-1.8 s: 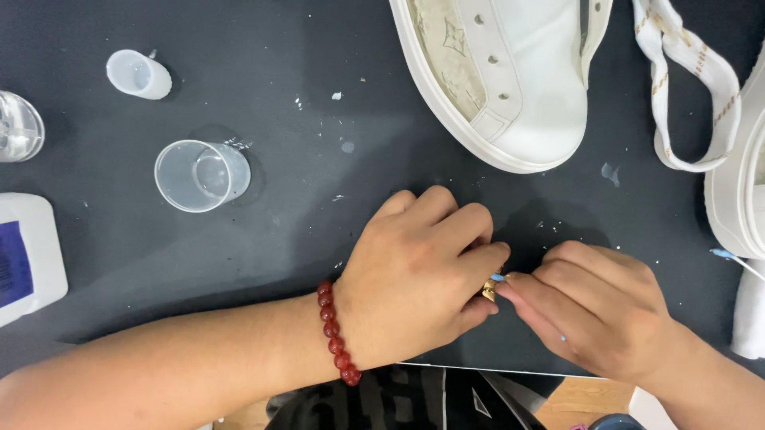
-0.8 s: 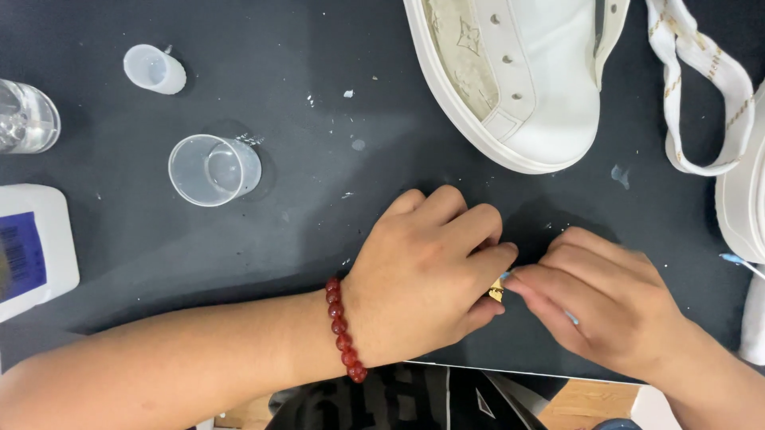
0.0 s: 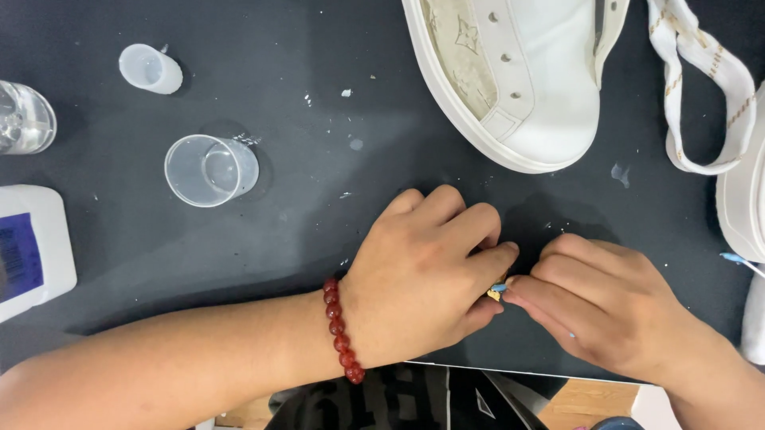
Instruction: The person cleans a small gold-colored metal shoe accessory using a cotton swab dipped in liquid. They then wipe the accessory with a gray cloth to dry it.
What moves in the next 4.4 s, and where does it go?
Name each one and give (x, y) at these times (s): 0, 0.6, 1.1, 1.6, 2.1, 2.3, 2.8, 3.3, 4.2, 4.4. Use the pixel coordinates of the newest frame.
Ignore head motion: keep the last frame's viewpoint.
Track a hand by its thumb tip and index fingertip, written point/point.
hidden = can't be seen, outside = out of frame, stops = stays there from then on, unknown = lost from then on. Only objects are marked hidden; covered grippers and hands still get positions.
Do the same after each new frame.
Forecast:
gold metal lettered shoe tag: (494, 293) (496, 290) (500, 290) (503, 283) (503, 283) (502, 282) (504, 285) (507, 280) (525, 275) (520, 276)
blue-tipped cotton swab: (532, 311) (542, 310) (544, 313) (561, 286) (549, 286) (548, 284) (550, 288) (587, 277) (560, 287) (556, 281)
left hand: (494, 310)/(509, 260) (494, 310)/(513, 264) (497, 308)/(517, 265) (493, 312)/(508, 267) (494, 311)/(509, 268) (493, 312)/(508, 270) (497, 313)/(507, 272) (491, 308)/(520, 263) (500, 298)/(494, 286) (499, 299)/(493, 287)
right hand: (521, 305)/(517, 282) (527, 301)/(528, 280) (524, 306)/(530, 287) (523, 279)/(542, 261) (523, 282)/(529, 264) (521, 271)/(532, 257) (525, 277)/(537, 260) (562, 276)/(553, 262) (562, 292)/(563, 278) (554, 281)/(562, 275)

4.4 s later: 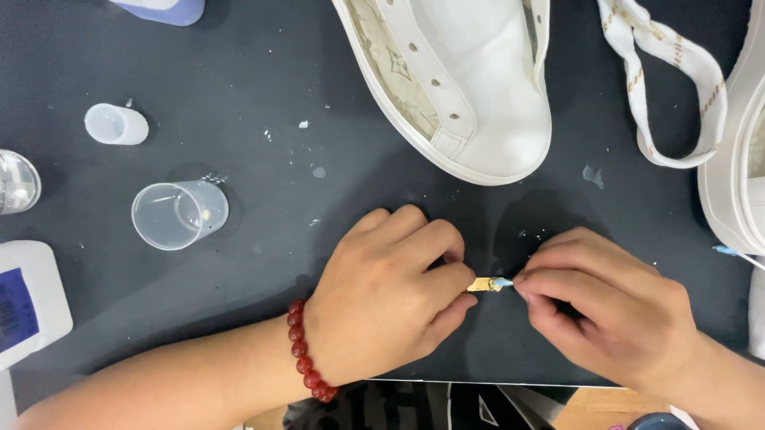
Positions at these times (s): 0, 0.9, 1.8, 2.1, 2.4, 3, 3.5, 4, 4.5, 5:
blue-tipped cotton swab: (526, 285) (518, 286) (520, 286) (525, 288) (520, 287) (517, 289) (509, 290) (507, 292) (508, 284) (503, 290)
left hand: (466, 309)/(456, 298) (463, 300)/(452, 297) (465, 300)/(450, 300) (466, 300)/(451, 300) (468, 299)/(449, 301) (466, 295)/(453, 299) stops
right hand: (525, 286)/(530, 279) (523, 293)/(521, 280) (526, 294)/(523, 279) (533, 293)/(530, 282) (525, 294)/(522, 281) (523, 302)/(515, 288) (523, 302)/(504, 277) (525, 310)/(505, 280) (539, 304)/(513, 272) (529, 308)/(504, 277)

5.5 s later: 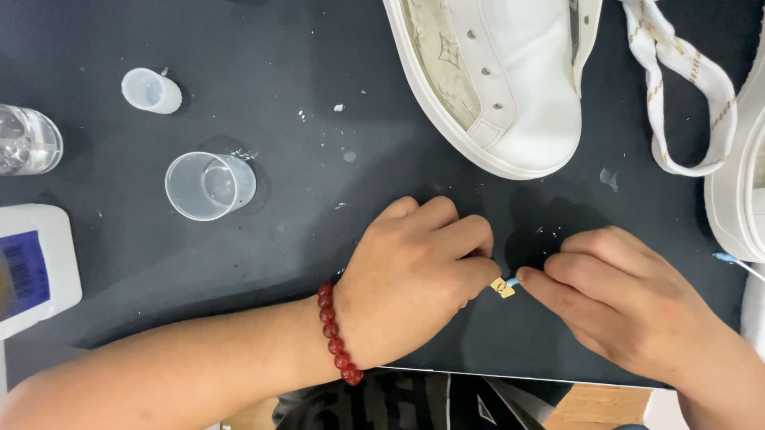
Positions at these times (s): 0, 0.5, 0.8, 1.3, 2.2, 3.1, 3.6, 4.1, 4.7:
blue-tipped cotton swab: (521, 281) (513, 293) (518, 288) (519, 291) (502, 290) (513, 280) (515, 280) (496, 274) (504, 274)
left hand: (481, 281)/(481, 284) (484, 282)/(482, 284) (482, 283)/(480, 284) (481, 281)/(479, 285) (486, 284)/(482, 285) (482, 279)/(481, 287) (480, 286)/(490, 283) (482, 268)/(488, 266) (477, 264)/(483, 271)
right hand: (542, 308)/(529, 272) (534, 318)/(515, 287) (540, 306)/(525, 274) (537, 311)/(527, 276) (534, 317)/(507, 283) (542, 301)/(518, 271) (540, 300)/(523, 274) (521, 300)/(501, 267) (522, 292)/(511, 266)

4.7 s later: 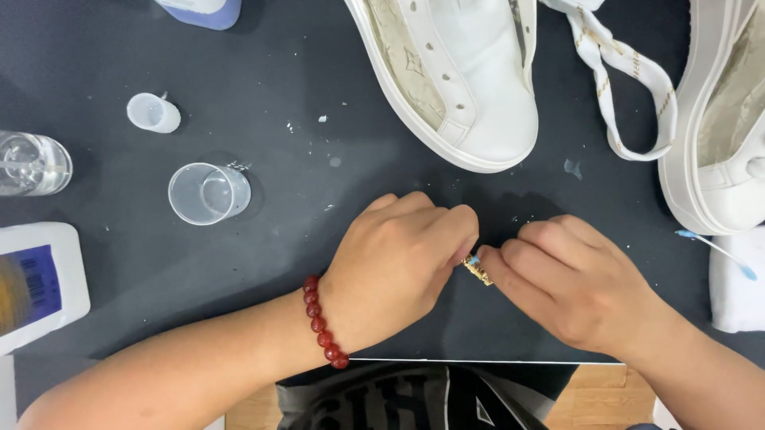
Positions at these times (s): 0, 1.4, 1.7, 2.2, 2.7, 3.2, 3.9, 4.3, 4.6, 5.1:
gold metal lettered shoe tag: (478, 271) (486, 274) (483, 274) (484, 275) (489, 270) (491, 266) (508, 275) (517, 299) (504, 307) (484, 319)
blue-tipped cotton swab: (480, 259) hidden hidden (500, 250) (514, 239) (508, 244) (567, 244) (602, 234) (606, 234) (551, 289)
left hand: (453, 249)/(456, 254) (479, 288)/(497, 239) (474, 287)/(498, 236) (475, 285)/(498, 238) (478, 284)/(498, 239) (479, 292)/(499, 234) (496, 299)/(546, 226) (498, 311)/(562, 279) (494, 333)/(536, 329) (469, 350)/(514, 307)
right hand: (499, 275)/(485, 251) (510, 267)/(501, 245) (508, 271)/(494, 244) (517, 273)/(504, 248) (523, 258)/(518, 234) (520, 270)/(510, 243) (559, 243)/(560, 231) (588, 234)/(593, 223) (594, 232)/(600, 224) (549, 295)/(546, 284)

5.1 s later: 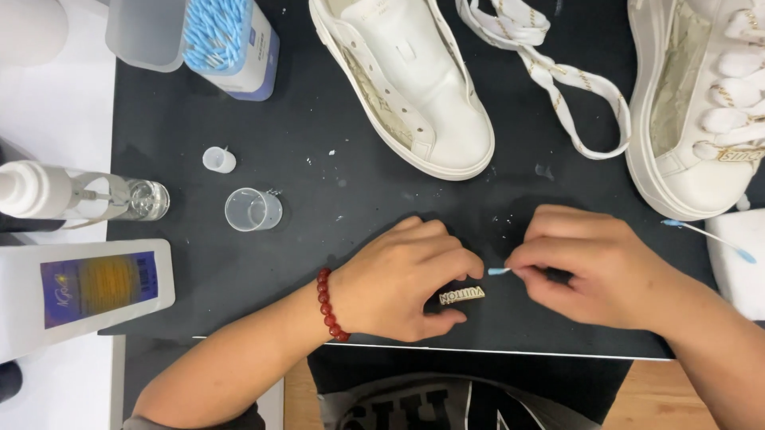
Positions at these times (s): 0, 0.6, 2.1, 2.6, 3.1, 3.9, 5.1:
gold metal lettered shoe tag: (461, 295) (461, 295) (456, 294) (458, 289) (460, 277) (472, 277) (458, 285)
blue-tipped cotton swab: (524, 270) (488, 294) (483, 290) (506, 276) (522, 283) (500, 292) (500, 287)
left hand: (454, 325)/(480, 281) (457, 303)/(471, 278) (456, 299)/(467, 272) (454, 293)/(466, 268) (460, 280)/(448, 264) (464, 287)/(445, 273) (471, 293)/(447, 273)
right hand: (525, 276)/(516, 265) (494, 296)/(483, 293) (494, 293)/(479, 288) (512, 278)/(503, 268) (517, 276)/(524, 261) (505, 291)/(508, 272) (506, 284)/(503, 269)

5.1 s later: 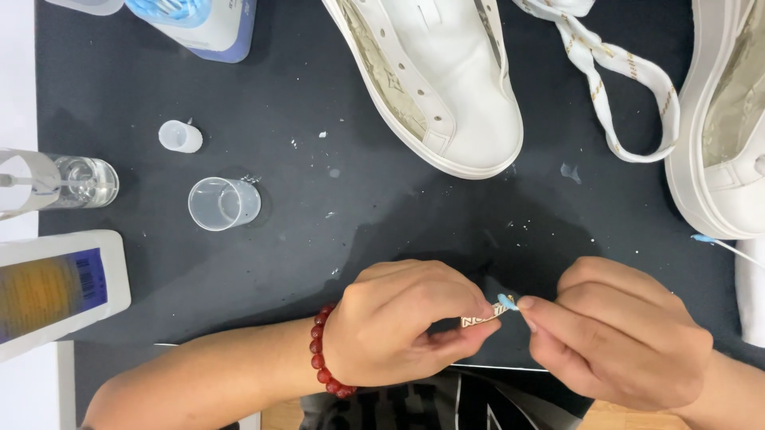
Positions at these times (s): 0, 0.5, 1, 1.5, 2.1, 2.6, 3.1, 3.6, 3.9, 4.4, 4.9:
gold metal lettered shoe tag: (484, 314) (487, 313) (487, 316) (489, 314) (488, 310) (500, 294) (539, 306) (520, 287) (512, 284) (516, 269) (512, 270)
blue-tipped cotton swab: (527, 312) (527, 311) (523, 312) (519, 314) (528, 300) (544, 304) (591, 322) (573, 316) (555, 301) (532, 310) (531, 302)
left hand: (497, 322)/(473, 303) (499, 324)/(470, 308) (498, 324)/(469, 308) (500, 323)/(468, 305) (496, 323)/(461, 299) (497, 310)/(462, 260) (523, 313)/(547, 261) (511, 285)/(521, 246) (509, 282)/(515, 241) (508, 274)/(511, 234) (505, 275)/(509, 235)
right hand: (533, 307)/(535, 293) (535, 306)/(535, 290) (527, 314)/(529, 294) (527, 316)/(526, 297) (532, 296)/(536, 285) (544, 303)/(544, 290) (586, 317)/(591, 305) (566, 306)/(579, 291) (554, 292)/(565, 281) (528, 296)/(538, 291) (534, 294)/(543, 286)

